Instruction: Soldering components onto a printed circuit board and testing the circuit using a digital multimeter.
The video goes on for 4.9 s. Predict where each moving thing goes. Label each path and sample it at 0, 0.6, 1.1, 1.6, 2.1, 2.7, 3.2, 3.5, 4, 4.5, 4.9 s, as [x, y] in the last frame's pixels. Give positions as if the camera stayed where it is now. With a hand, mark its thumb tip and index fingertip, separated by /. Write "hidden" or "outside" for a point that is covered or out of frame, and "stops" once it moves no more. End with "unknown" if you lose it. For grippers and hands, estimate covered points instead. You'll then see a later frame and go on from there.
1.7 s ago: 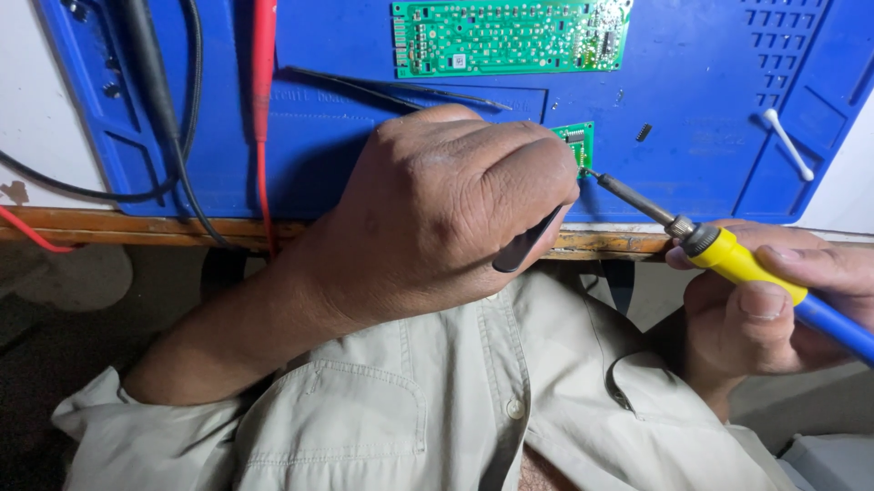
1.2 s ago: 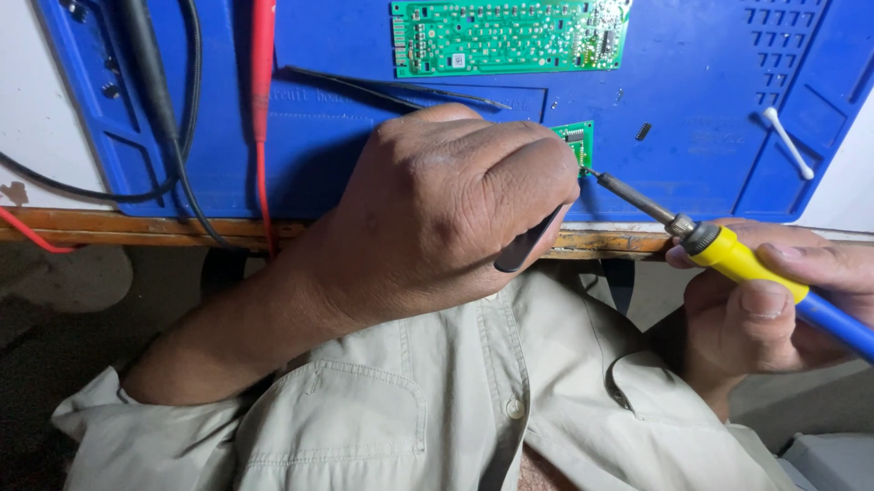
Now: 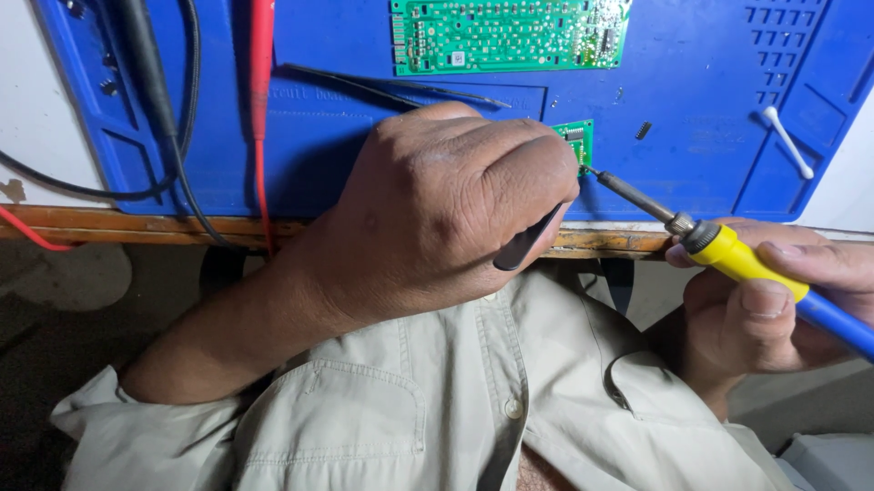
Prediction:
yellow and blue soldering iron: [731, 255] [730, 255] [744, 256] [747, 257] [762, 266] [758, 264] [752, 262] [750, 259] [754, 259] stops
straight black tweezers: [544, 224] [543, 224] [545, 222] [542, 222] [541, 222] [540, 221] [534, 204] [519, 250] outside outside outside
green circuit board: [569, 142] [569, 142] [569, 142] [569, 142] [569, 142] [569, 142] [569, 142] [569, 142] [569, 142] [512, 166] [515, 176]
left hand: [542, 161]/[512, 205] [532, 159]/[512, 208] [543, 161]/[511, 204] [543, 161]/[518, 201] [544, 163]/[519, 201] [543, 164]/[519, 201] [546, 151]/[544, 180] [530, 147]/[559, 166] outside [440, 224]/[412, 157] [433, 209]/[406, 174]
right hand: [774, 287]/[782, 260] [773, 285]/[780, 260] [789, 291]/[793, 260] [794, 294]/[796, 261] [815, 311]/[811, 270] [812, 307]/[808, 269] [800, 301]/[803, 268] [794, 297]/[800, 268] [798, 289]/[807, 260] [804, 296]/[815, 264] [804, 296]/[816, 268]

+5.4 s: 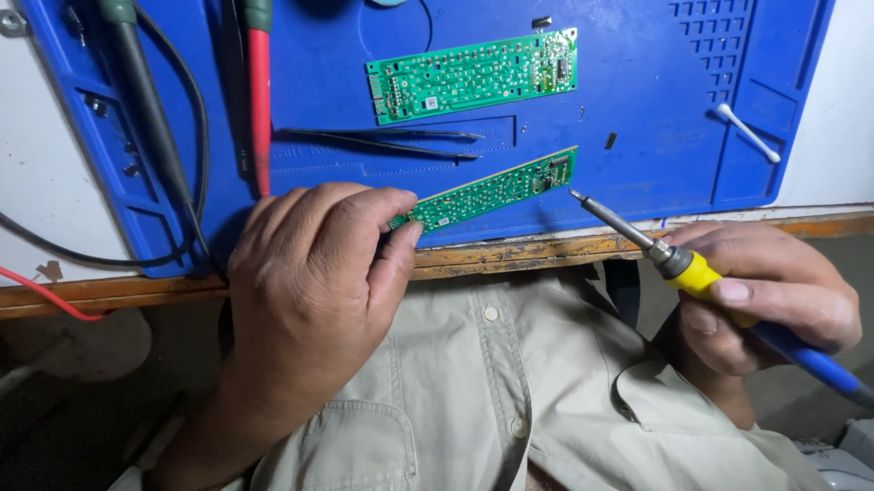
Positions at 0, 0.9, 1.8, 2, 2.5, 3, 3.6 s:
yellow and blue soldering iron: [696, 276] [670, 284] [672, 282] [671, 281] [671, 281] [717, 276] [757, 233]
right hand: [706, 299]/[738, 297] [671, 315]/[696, 302] [667, 303]/[701, 298] [667, 303]/[702, 298] [665, 302]/[700, 298] [714, 298]/[698, 293] [768, 254]/[807, 240]

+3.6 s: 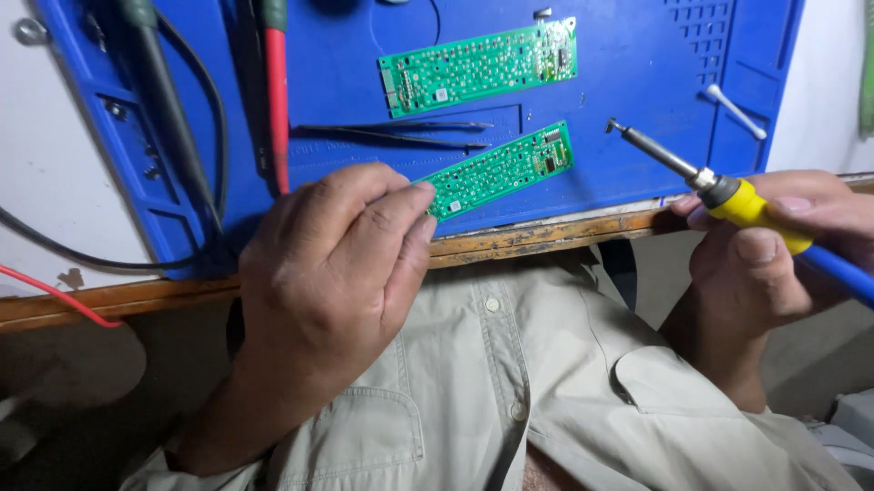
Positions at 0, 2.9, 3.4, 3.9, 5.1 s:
green circuit board: [486, 175] [547, 120] stops
red multimeter probe: [276, 71] [276, 71] [260, 58] [665, 269] [722, 196]
black multimeter probe: [160, 85] outside [243, 108] [572, 289] [504, 188]
left hand: [424, 209]/[422, 189] [171, 68]/[103, 13] [258, 147]/[226, 132] [564, 329]/[579, 268] [574, 178]/[547, 145]

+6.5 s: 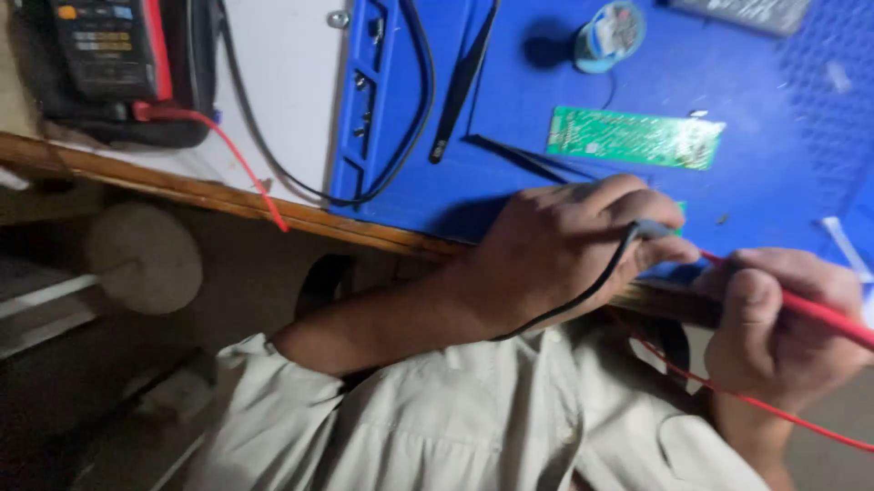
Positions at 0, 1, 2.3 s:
black multimeter probe: [647, 229] [620, 240] [632, 253]
right hand: [761, 272]/[760, 259] [748, 268]/[741, 260] [745, 268]/[740, 259]

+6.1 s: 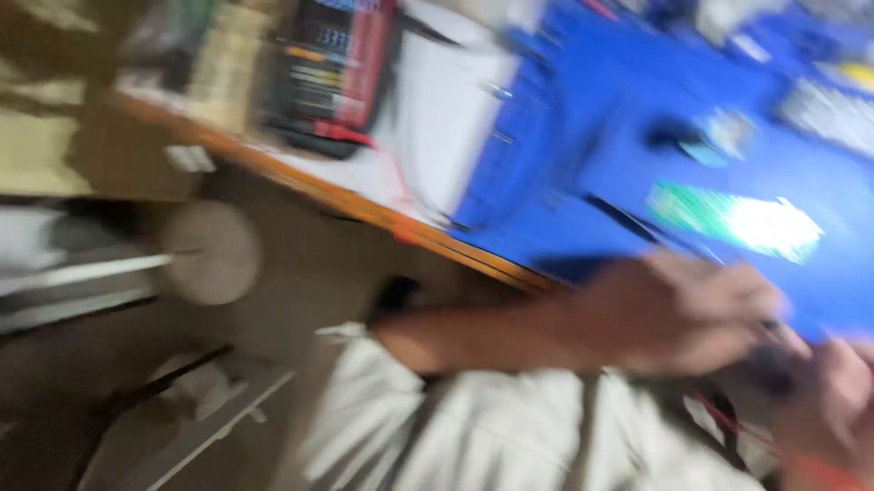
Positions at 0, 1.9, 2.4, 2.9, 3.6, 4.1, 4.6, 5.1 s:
red multimeter probe: hidden hidden hidden hidden outside outside [845, 413] outside
black multimeter probe: hidden hidden hidden hidden [719, 303] [704, 301] [708, 305] [699, 314]
left hand: [759, 331]/[769, 314] [774, 309]/[771, 303] [772, 303]/[773, 298] [764, 308]/[798, 303] [804, 304]/[800, 280] [785, 302]/[787, 286] [779, 324]/[784, 316] [765, 301]/[769, 282]

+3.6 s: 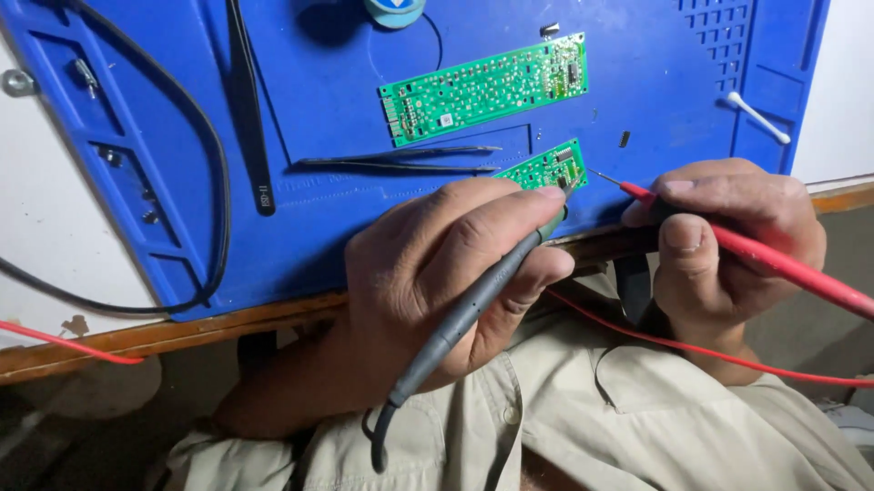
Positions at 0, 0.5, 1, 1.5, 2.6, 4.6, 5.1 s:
red multimeter probe: [751, 251] [725, 266] [674, 284] [705, 259] [708, 253] hidden hidden
left hand: [554, 267]/[553, 202] [545, 252]/[546, 213] [540, 309]/[556, 264] [536, 240]/[531, 210] [537, 233]/[530, 209] unknown
right hand: [683, 220]/[685, 195] [646, 205]/[651, 204] [620, 246]/[615, 230] [637, 227]/[643, 186] [628, 218]/[639, 200] unknown

